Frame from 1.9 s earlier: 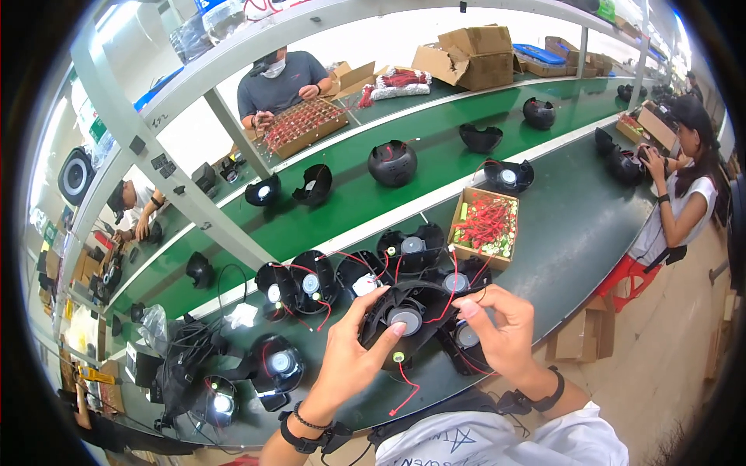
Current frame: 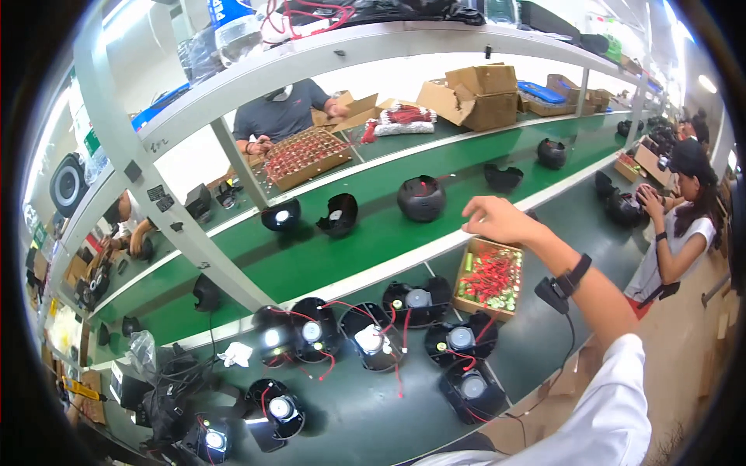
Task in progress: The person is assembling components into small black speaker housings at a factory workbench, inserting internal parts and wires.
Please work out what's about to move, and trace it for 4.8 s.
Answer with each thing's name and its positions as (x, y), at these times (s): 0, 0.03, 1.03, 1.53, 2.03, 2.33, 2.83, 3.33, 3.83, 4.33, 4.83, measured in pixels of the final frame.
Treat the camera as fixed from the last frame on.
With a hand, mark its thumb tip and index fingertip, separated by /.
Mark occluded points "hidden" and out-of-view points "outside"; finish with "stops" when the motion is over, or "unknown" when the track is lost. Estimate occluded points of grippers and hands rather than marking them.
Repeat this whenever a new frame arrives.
black speaker housing half with driver: (338, 217) (338, 217) (339, 211) (355, 452) (363, 425) (363, 417) (361, 423) (346, 430) (350, 426) (357, 425) (360, 425)
green battery with red wire: hidden hidden hidden hidden hidden hidden (502, 236) (401, 416) (385, 434) (352, 442) (357, 446)
left hand: (171, 442)/(162, 437) (175, 447)/(165, 441) (356, 423)/(337, 409) outside/(327, 405) (391, 439)/(329, 406) (393, 434)/(332, 397) (388, 437)/(330, 400) (360, 445)/(314, 419) (380, 442)/(313, 414) (381, 440)/(332, 412) (382, 441)/(334, 413)
right hand: (466, 227)/(468, 211) (454, 229)/(456, 212) (356, 222)/(347, 220) (424, 426)/(397, 421) (473, 257)/(460, 255) (481, 256)/(466, 239) (503, 241)/(507, 225) (408, 412)/(410, 396) (389, 439)/(386, 418) (364, 447)/(359, 437) (372, 449)/(367, 445)

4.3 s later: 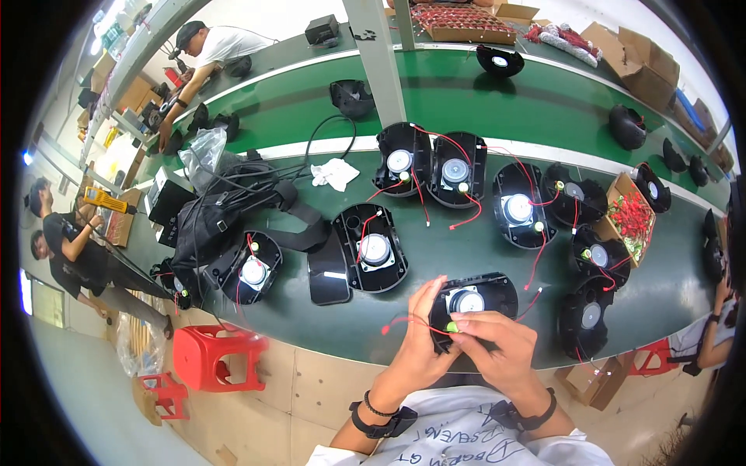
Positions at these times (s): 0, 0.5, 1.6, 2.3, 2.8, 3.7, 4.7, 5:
black speaker housing half with driver: (472, 306) (474, 308) (468, 258) (459, 252) (464, 241) (456, 245) stops
black speaker housing half with driver: (499, 62) (499, 62) (499, 62) (499, 62) outside (471, 334) (456, 343) (475, 340)
green battery with red wire: (452, 329) (459, 334) (458, 280) (453, 277) (462, 264) (443, 271) stops
left hand: (465, 339)/(437, 279) (464, 340)/(440, 282) (473, 292)/(420, 252) (470, 305)/(435, 267) (471, 298)/(438, 258) (469, 372)/(427, 321) (460, 373)/(421, 315) (469, 370)/(434, 308)
right hand: (453, 340)/(460, 324) (462, 345)/(467, 338) (554, 340)/(565, 283) (550, 91)/(546, 80) (317, 9)/outside (489, 404)/(499, 374) (619, 194)/(619, 184) (685, 163)/(683, 153)

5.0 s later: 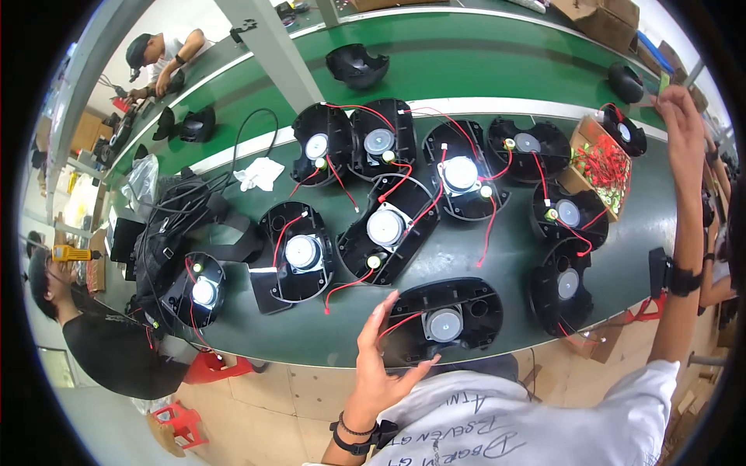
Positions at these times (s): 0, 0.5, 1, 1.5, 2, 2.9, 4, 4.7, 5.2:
black speaker housing half with driver: (442, 323) (435, 326) (434, 340) (436, 333) (455, 327) (396, 331) (410, 328) (423, 328) (426, 322)
green battery with red wire: (663, 85) (684, 210) (483, 354) (439, 370) (431, 357) hidden (390, 339) (401, 336) (402, 330)
left hand: (434, 361)/(376, 304) (425, 367)/(374, 300) (414, 367)/(360, 312) (442, 364)/(376, 308) (438, 363)/(408, 308) (379, 366)/(378, 336) (390, 360)/(385, 357) (399, 355)/(397, 354) (397, 361)/(399, 351)
right hand: (659, 98)/(655, 87) (685, 228)/(683, 194) (474, 358)/(476, 337) (441, 378)/(452, 361) (442, 370)/(434, 360) (424, 345)/(402, 291) (429, 344)/(407, 286) (431, 357)/(420, 277) (421, 346)/(421, 276)

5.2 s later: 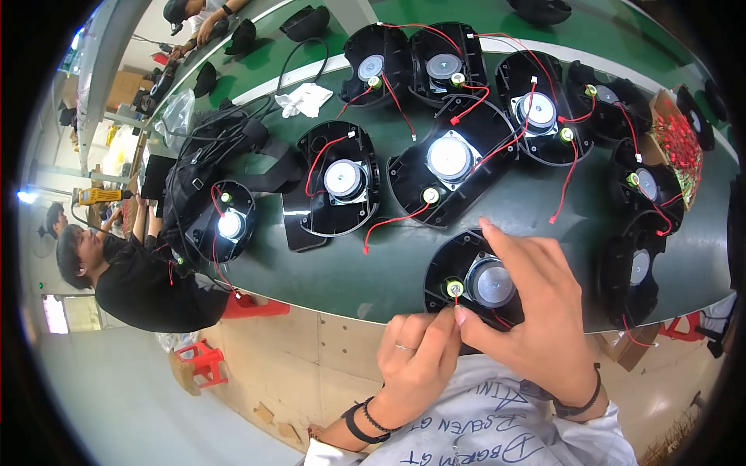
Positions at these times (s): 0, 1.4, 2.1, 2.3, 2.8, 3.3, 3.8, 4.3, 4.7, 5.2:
black speaker housing half with driver: (480, 283) (545, 294) (491, 338) (519, 341) (460, 325) (470, 302) (507, 297) (528, 231) (530, 206) hidden
black plastic cover shell: (540, 9) (540, 9) (540, 9) (540, 9) (595, 5) (544, 312) (532, 316) (544, 286) (558, 218) (668, 309)
green battery with red wire: (455, 288) (470, 333) (400, 288) (436, 277) hidden hidden hidden hidden hidden hidden
left hand: (441, 325)/(446, 313) (496, 341)/(413, 292) (393, 263)/(401, 230) (431, 291)/(431, 256) (485, 289)/(468, 237) (483, 260)/(478, 216) (489, 286)/(510, 234) (485, 296)/(516, 244) (494, 286)/(509, 253) (503, 321)/(505, 253)
right hand: (475, 311)/(490, 223) (511, 325)/(518, 325) (497, 415)/(488, 390) (649, 93)/(645, 49) (622, 21)/(636, 26) (560, 288)/(589, 246) (530, 280)/(526, 249) (540, 269)/(529, 254) (535, 280)/(539, 252) (547, 331)/(572, 262)

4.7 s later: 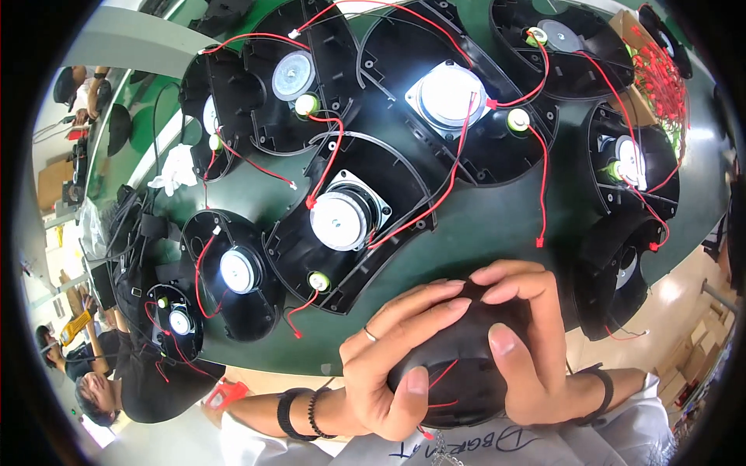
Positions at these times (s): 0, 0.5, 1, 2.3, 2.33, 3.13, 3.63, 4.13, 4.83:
black speaker housing half with driver: (666, 42) (666, 42) (666, 42) (649, 39) (647, 36) (431, 296) (411, 251) (406, 262) (443, 269)
black speaker housing half with driver: hidden hidden hidden hidden hidden hidden (714, 142) (703, 129) (727, 190)
left hand: (430, 374)/(451, 303) outside/(414, 399) (322, 443)/(324, 318) (414, 296)/(418, 271) (422, 307)/(421, 276) (468, 355)/(370, 297) (429, 313)/(338, 282) (431, 314)/(343, 287) (455, 310)/(383, 267)
right hand: (487, 335)/(490, 294) outside/(514, 384) (479, 441)/outside (663, 47)/(663, 47) (662, 46)/(663, 47) (626, 347)/(649, 254) (710, 141)/(713, 152) (698, 160)/(706, 168) (664, 76)/(670, 69)

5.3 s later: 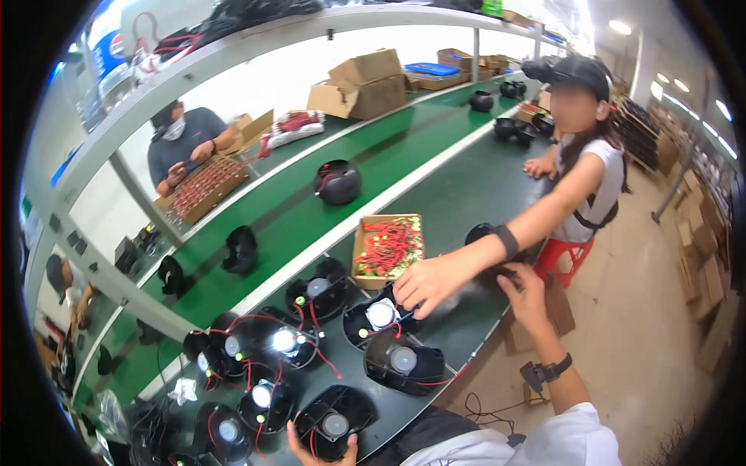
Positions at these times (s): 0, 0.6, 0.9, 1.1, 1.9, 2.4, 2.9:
black speaker housing half with driver: (335, 423) (335, 427) (350, 415) (348, 411) (346, 416) (345, 419) (343, 425)
black speaker housing half with driver: (492, 249) (488, 274) (365, 310) (181, 458) outside hidden hidden
black speaker housing half with driver: (403, 362) (403, 362) (403, 362) (403, 362) (403, 362) (403, 362) (478, 279)
left hand: (357, 437)/(291, 418) (365, 436)/(297, 420) (376, 419)/(314, 402) (366, 423)/(304, 407) (382, 433)/(368, 423) (370, 434)/(302, 413) (366, 442)/(309, 419)
right hand: (504, 278)/(508, 267) (513, 299)/(518, 287) (443, 329)/(436, 308) outside/(203, 452) outside (414, 401)/(406, 322) (471, 309)/(473, 261)

